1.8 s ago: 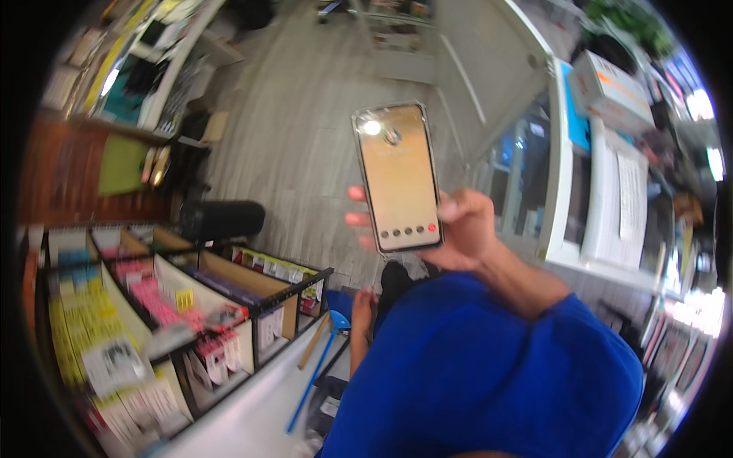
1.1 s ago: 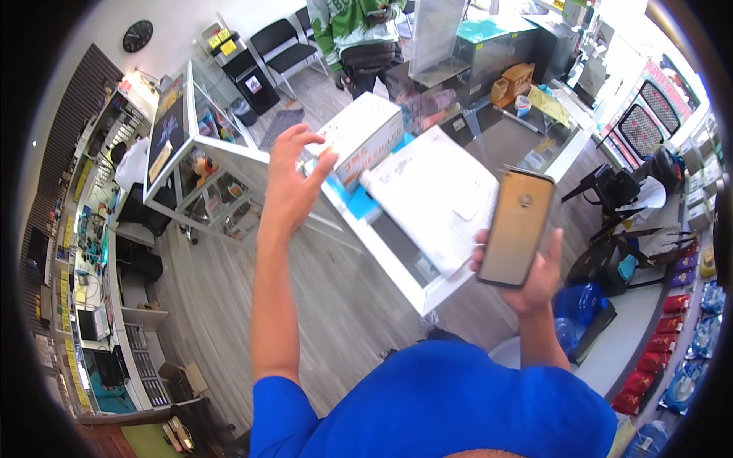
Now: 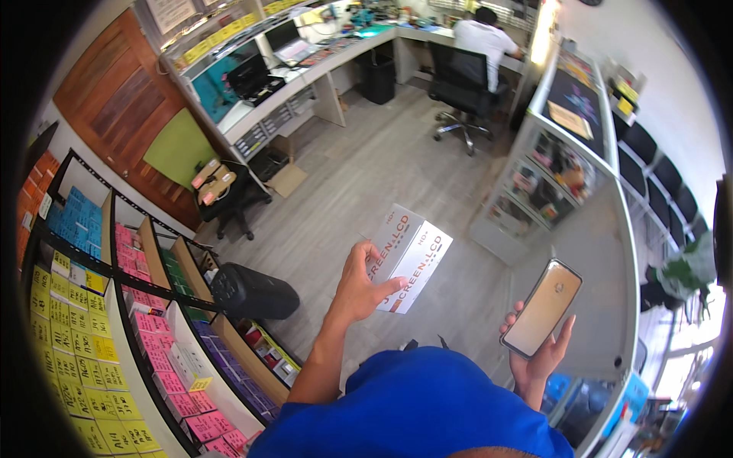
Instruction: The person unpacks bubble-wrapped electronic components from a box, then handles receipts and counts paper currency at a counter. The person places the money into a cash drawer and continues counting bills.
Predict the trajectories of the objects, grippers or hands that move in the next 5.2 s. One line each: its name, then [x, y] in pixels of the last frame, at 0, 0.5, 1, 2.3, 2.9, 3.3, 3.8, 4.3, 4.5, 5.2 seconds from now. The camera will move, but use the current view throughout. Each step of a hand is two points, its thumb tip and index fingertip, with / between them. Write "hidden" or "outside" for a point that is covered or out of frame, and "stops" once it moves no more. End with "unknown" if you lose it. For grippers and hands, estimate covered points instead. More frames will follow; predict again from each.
smartphone: [542, 308] [395, 141] [389, 63] hidden hidden hidden hidden hidden hidden hidden
white JMS cardboard LCD box: [408, 259] [318, 142] [330, 83] [371, 22] [432, 28] [439, 25] stops
left hand: [403, 283]/[376, 254] [318, 155]/[300, 148] [330, 89]/[317, 88] [366, 26]/[361, 25] [426, 27]/[428, 28] [429, 19]/[432, 25] [433, 24]/[434, 28] [442, 26]/[441, 27] [444, 26]/[448, 24] [436, 32]/[439, 30]
right hand: [574, 318]/[537, 295] [410, 131]/[388, 139] [404, 58]/[383, 61] [381, 28]/[372, 33] [437, 30]/[434, 36] [449, 33]/[444, 35] [449, 37]/[450, 44] [449, 32]/[453, 36] stops

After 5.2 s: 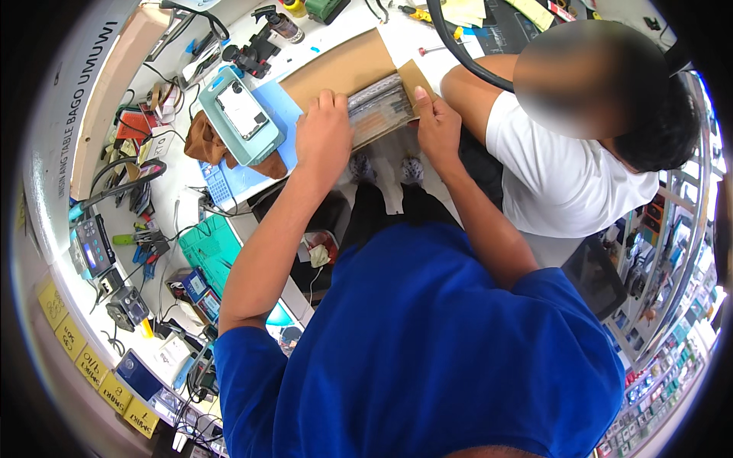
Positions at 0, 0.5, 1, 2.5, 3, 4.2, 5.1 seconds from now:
white JMS cardboard LCD box: [361, 101] [357, 90] [359, 74] [311, 83] stops
bubble-wrapped screen with white label: hidden hidden [365, 79] [405, 142] [418, 130] [430, 124] [411, 150]
bubble-wrapped screen with orange flex cable: hidden hidden hidden [343, 161] [363, 142] [348, 175] [309, 154]
bubble-wrapped grey screen: hidden hidden hidden [294, 155] [312, 160] [303, 149] hidden
left hand: [348, 128]/[339, 104] [355, 126]/[349, 105] [341, 94]/[334, 72] [322, 164]/[336, 139] [293, 148]/[322, 128] [331, 177]/[335, 142] [291, 146]/[297, 115]
right hand: [418, 89]/[409, 102] [423, 80]/[405, 94] [415, 73]/[412, 74] [404, 156]/[393, 136] [417, 143]/[403, 124] [438, 133]/[413, 117] [415, 147]/[387, 134]

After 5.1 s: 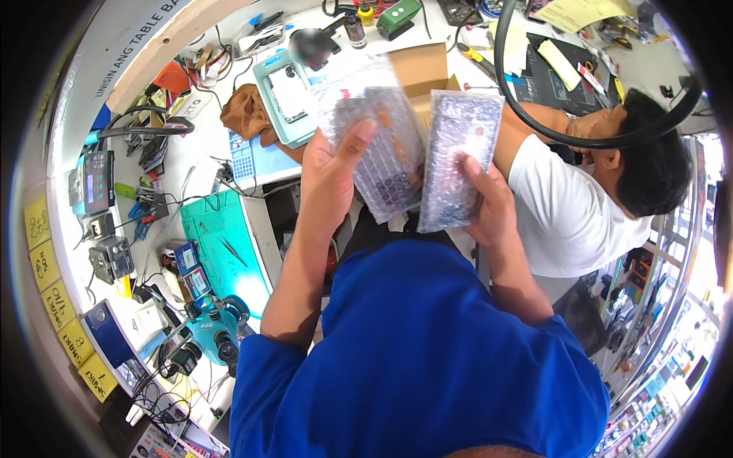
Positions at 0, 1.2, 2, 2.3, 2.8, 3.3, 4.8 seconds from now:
bubble-wrapped screen with white label: [460, 160] [506, 167] [486, 181] [488, 191] [496, 192] [521, 201] [513, 212]
bubble-wrapped screen with orange flex cable: [376, 140] [468, 150] [451, 150] [459, 137] [474, 136] [496, 170] [495, 178]
bubble-wrapped grey screen: hidden [396, 134] [390, 137] [389, 152] [400, 149] [408, 134] [408, 145]
left hand: [368, 125]/[369, 104] [367, 135]/[377, 117] [322, 121]/[335, 107] [345, 118]/[355, 131] [371, 115]/[367, 131] [317, 48]/[329, 66] [347, 67]/[348, 59]
right hand: [467, 157]/[440, 144] [516, 168]/[489, 145] [480, 198]/[473, 172] [483, 211]/[475, 184] [492, 210]/[485, 183] [518, 216]/[502, 179] [513, 225]/[492, 186]

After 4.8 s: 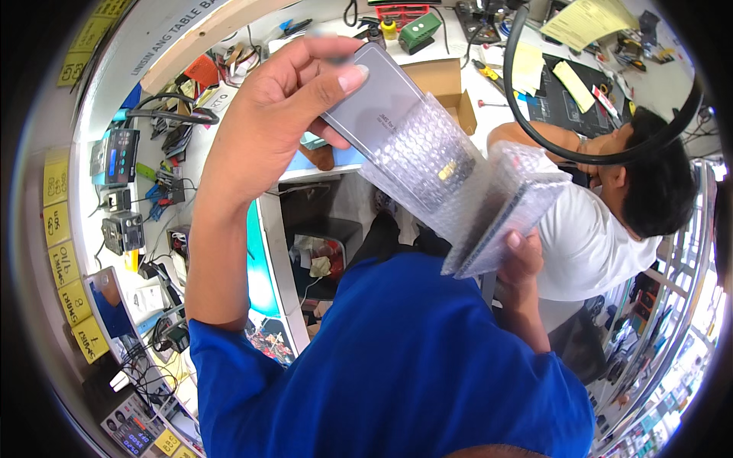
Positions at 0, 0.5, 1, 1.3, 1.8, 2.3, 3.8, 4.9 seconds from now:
bubble-wrapped screen with white label: [513, 223] [549, 195] [526, 163] [462, 154] [432, 164] [444, 172] [463, 169] [478, 151]
bubble-wrapped screen with orange flex cable: [498, 189] [434, 173] [419, 168] [411, 165] [398, 160] [386, 154] [393, 152] hidden
bubble-wrapped grey screen: [412, 147] [397, 130] [343, 141] [368, 140] [359, 131] [326, 129] [324, 122] hidden
left hand: [358, 69]/[362, 64] [383, 111]/[372, 64] [335, 128]/[321, 106] [376, 150]/[369, 127] [388, 159]/[391, 155] [368, 161]/[368, 159] [378, 167]/[369, 159] [380, 166]/[375, 143]
right hand: [511, 235]/[495, 197] [469, 207]/[451, 178] [454, 175]/[448, 155] [443, 158]/[446, 134] [467, 160]/[444, 138] [489, 167]/[450, 148] [501, 167]/[460, 147] [428, 161]/[416, 149]

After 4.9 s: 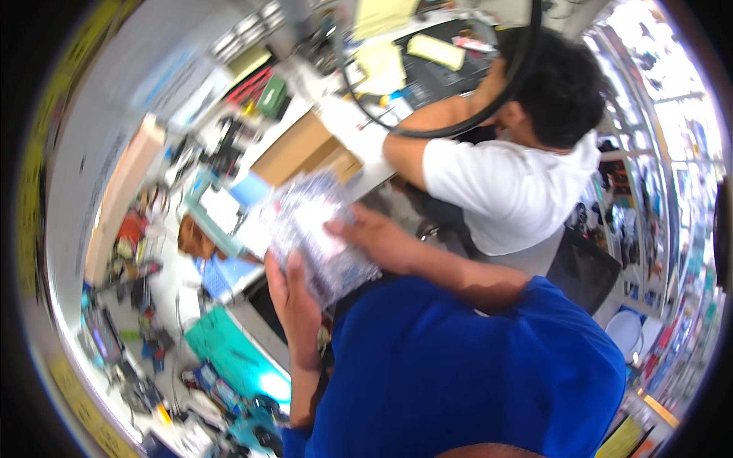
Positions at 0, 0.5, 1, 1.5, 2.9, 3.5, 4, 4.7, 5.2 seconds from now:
white JMS cardboard LCD box: [307, 155] [307, 155] [307, 155] [298, 164] [318, 169] [333, 161] [373, 163] [352, 145] [344, 122]
bubble-wrapped screen with white label: [321, 237] [346, 198] [288, 182] [313, 180] [329, 154] stops
left hand: [293, 254]/[282, 232] [336, 198]/[316, 177] [276, 204]/[266, 193] [284, 201]/[281, 197] [323, 190]/[314, 181] [342, 154]/[339, 145] [333, 199]/[334, 191] [334, 203]/[333, 193] [329, 218]/[330, 206]
right hand: [329, 223]/[320, 214] [356, 202]/[353, 178] [312, 177]/[289, 170] [319, 187]/[304, 178] [346, 178]/[344, 171] [376, 221]/[373, 214] [405, 239]/[402, 234] [381, 102]/[393, 94] [373, 66]/[377, 70]

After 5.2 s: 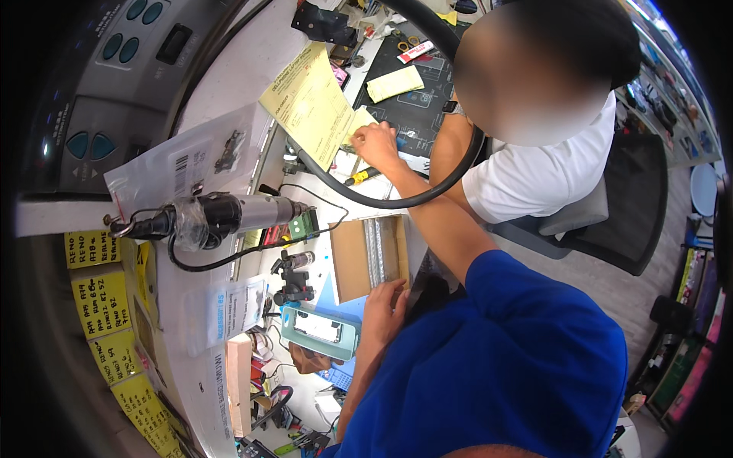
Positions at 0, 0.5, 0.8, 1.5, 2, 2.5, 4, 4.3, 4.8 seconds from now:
white JMS cardboard LCD box: [369, 254] [371, 255] [370, 255] [369, 257] [359, 256] [351, 258] [371, 238] [369, 231] [374, 229]
folded yellow receipt: [362, 124] [362, 124] [362, 124] [372, 135] [414, 117] [415, 125] [412, 122] [430, 129] [430, 129]
left hand: [407, 293]/[403, 281] [403, 288]/[399, 276] [403, 286]/[399, 277] [403, 286]/[398, 279] [390, 288]/[386, 289] [388, 295]/[383, 295] [398, 287]/[383, 275] [379, 283]/[376, 287] [361, 261]/[368, 255]
right hand: [357, 136]/[362, 135] [381, 139]/[390, 119] [380, 142]/[393, 119] [374, 135]/[383, 131] [426, 120]/[424, 117] [432, 126]/[436, 121] [432, 139]/[441, 122] [441, 145]/[444, 134] [417, 208]/[419, 201]

